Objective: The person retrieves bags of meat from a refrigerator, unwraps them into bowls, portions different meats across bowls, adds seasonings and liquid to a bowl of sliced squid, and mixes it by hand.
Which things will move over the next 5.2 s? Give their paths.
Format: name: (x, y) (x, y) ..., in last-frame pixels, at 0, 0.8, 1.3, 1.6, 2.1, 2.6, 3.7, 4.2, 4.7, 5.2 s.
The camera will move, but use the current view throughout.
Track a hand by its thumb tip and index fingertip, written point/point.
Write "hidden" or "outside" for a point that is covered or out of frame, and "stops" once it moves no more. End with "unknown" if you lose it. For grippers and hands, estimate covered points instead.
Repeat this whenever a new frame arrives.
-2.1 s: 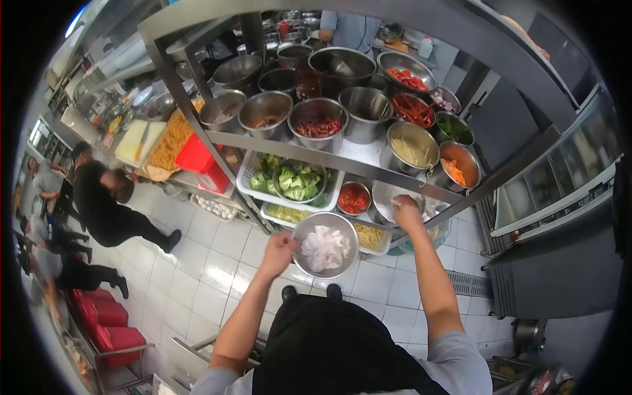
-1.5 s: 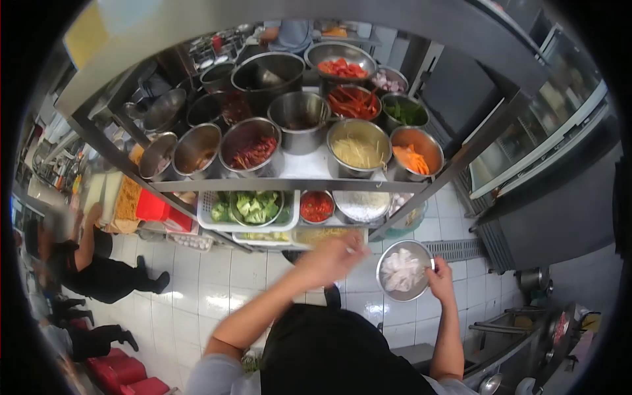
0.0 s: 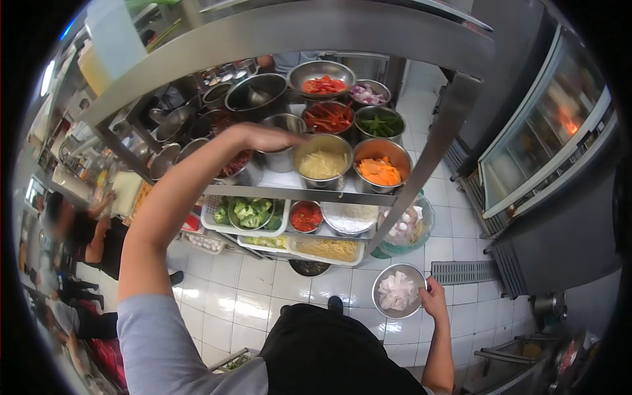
steel bowl of sliced squid: (399, 291) (375, 291) (370, 289) (371, 289) (364, 291) (368, 295) (315, 283) (300, 276) (296, 274) (263, 264)
left hand: (304, 137)/(299, 143) (316, 144)/(297, 133) (292, 135)/(288, 140) (295, 140)/(298, 141) (292, 136)/(295, 136) (289, 136)/(291, 136) (308, 278)/(309, 276) (289, 271)/(297, 268) (270, 258)/(264, 255) (240, 261)/(244, 262)
right hand: (422, 287)/(427, 288) (398, 284)/(403, 286) (394, 283)/(400, 284) (390, 283)/(397, 284) (388, 287)/(391, 282) (392, 292)/(395, 289) (341, 279)/(347, 275) (325, 273)/(332, 269) (327, 271)/(332, 270) (284, 208)/(290, 205)

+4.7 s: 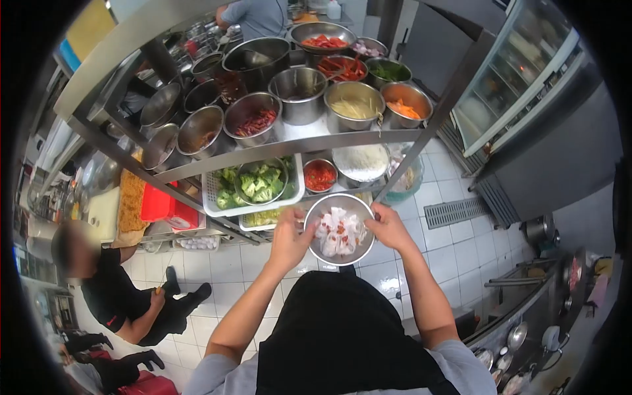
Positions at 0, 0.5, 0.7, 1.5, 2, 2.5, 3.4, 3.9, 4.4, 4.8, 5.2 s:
steel bowl of sliced squid: (340, 229) (302, 230) (296, 229) (265, 254) (274, 248) (274, 245) (254, 254) (266, 256) (298, 254) (306, 246) (309, 252)
left hand: (311, 219)/(304, 219) (274, 235)/(279, 235) (266, 238)/(270, 239) (245, 269)/(249, 268) (252, 261)/(255, 263) (250, 261)/(254, 257) (236, 266)/(240, 265) (254, 274)/(257, 271) (288, 273)/(292, 271) (295, 268)/(296, 267) (291, 262)/(294, 259)
right hand: (367, 219)/(370, 217) (348, 147)/(350, 144) (295, 80)/(300, 76) (307, 101)/(304, 100) (299, 110)/(298, 107) (289, 83)/(286, 81) (259, 251)/(251, 245) (352, 157)/(351, 148) (350, 161)/(347, 154) (337, 182)/(329, 177) (321, 230)/(321, 214)

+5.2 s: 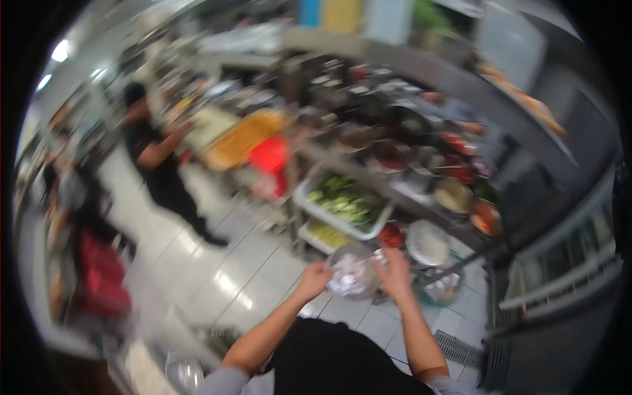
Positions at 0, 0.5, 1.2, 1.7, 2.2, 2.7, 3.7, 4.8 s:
steel bowl of sliced squid: (353, 272) (421, 311) (390, 294) (332, 275) (310, 261) (311, 244) (346, 266) (263, 236)
translucent white squeeze bottle: (388, 20) (388, 20) (245, 77) (262, 284) (243, 259) (245, 232) (402, 29) hidden
left hand: (333, 270)/(337, 270) (400, 96)/(378, 79) (344, 63)/(301, 26) (283, 289)/(293, 266) (256, 265)/(265, 242) (250, 240)/(252, 216) (422, 12)/outside (249, 241)/(254, 237)
right hand: (376, 261)/(383, 252) (435, 322)/(433, 320) (418, 293)/(417, 293) (356, 263)/(360, 267) (334, 252)/(339, 256) (336, 242)/(341, 247) (372, 267)/(375, 272) (269, 238)/(257, 223)

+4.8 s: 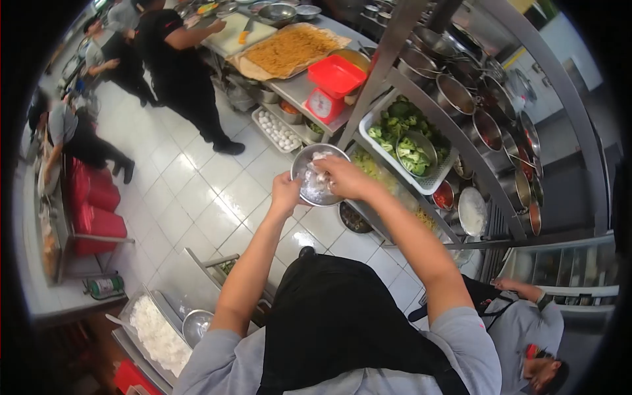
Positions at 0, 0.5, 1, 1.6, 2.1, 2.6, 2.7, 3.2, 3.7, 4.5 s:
steel bowl of sliced squid: (320, 175) (319, 170) (323, 164) (341, 163) (368, 173) (423, 203) (426, 214) (428, 231) (422, 236) (415, 218)
left hand: (301, 178)/(307, 174) (298, 175)/(303, 170) (303, 169)/(308, 164) (322, 165)/(328, 162) (347, 169)/(353, 167) (405, 199)/(409, 195) (410, 208)/(414, 205) (414, 226)/(417, 223) (408, 230)/(411, 226) (400, 215)/(403, 214)
right hand: (330, 179)/(317, 159) (315, 177)/(308, 153) (324, 174)/(325, 156) (338, 179)/(337, 156) (361, 180)/(360, 159) (460, 196)/(460, 194) (465, 201)/(466, 199) (458, 210)/(458, 201) (455, 209)/(453, 200) (410, 230)/(410, 208)

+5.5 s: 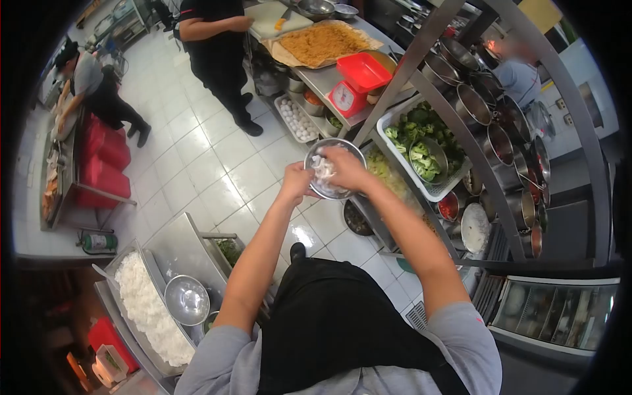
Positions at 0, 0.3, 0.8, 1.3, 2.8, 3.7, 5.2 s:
steel bowl of sliced squid: (334, 169) (321, 161) (338, 162) (372, 178) (321, 176) (181, 185) (132, 106)
left hand: (312, 169)/(316, 166) (300, 164)/(305, 159) (321, 158)/(327, 155) (353, 169)/(358, 167) (300, 178)/(305, 174) (172, 206)/(172, 200) (124, 117)/(126, 115)
right hand: (331, 170)/(325, 145) (318, 169)/(317, 146) (341, 163)/(335, 146) (378, 176)/(380, 159) (326, 176)/(325, 153) (172, 182)/(163, 174) (129, 98)/(126, 95)

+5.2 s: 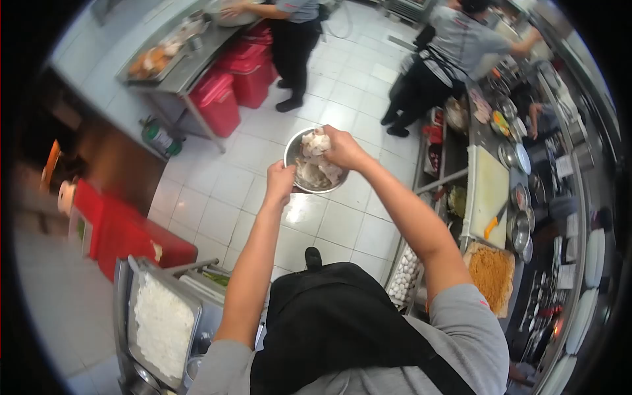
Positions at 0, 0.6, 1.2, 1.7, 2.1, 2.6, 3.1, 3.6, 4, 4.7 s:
steel bowl of sliced squid: (316, 160) (415, 125) (481, 146) (502, 159) (523, 157) (523, 166) (512, 180) (522, 176) stops
left hand: (295, 166)/(300, 161) (400, 114)/(403, 116) (473, 133)/(475, 136) (500, 145)/(501, 148) (521, 146)/(522, 149) (532, 159)/(530, 164) (509, 171)/(514, 172) (525, 162)/(523, 159) (479, 194)/(478, 197) (356, 292)/(357, 295)
right hand: (325, 152)/(323, 136) (406, 130)/(417, 119) (495, 141)/(494, 134) (504, 153)/(508, 150) (532, 151)/(535, 150) (532, 168)/(534, 171) (527, 170)/(526, 169) (457, 192)/(458, 189) (305, 187)/(306, 186) (248, 280)/(252, 280)

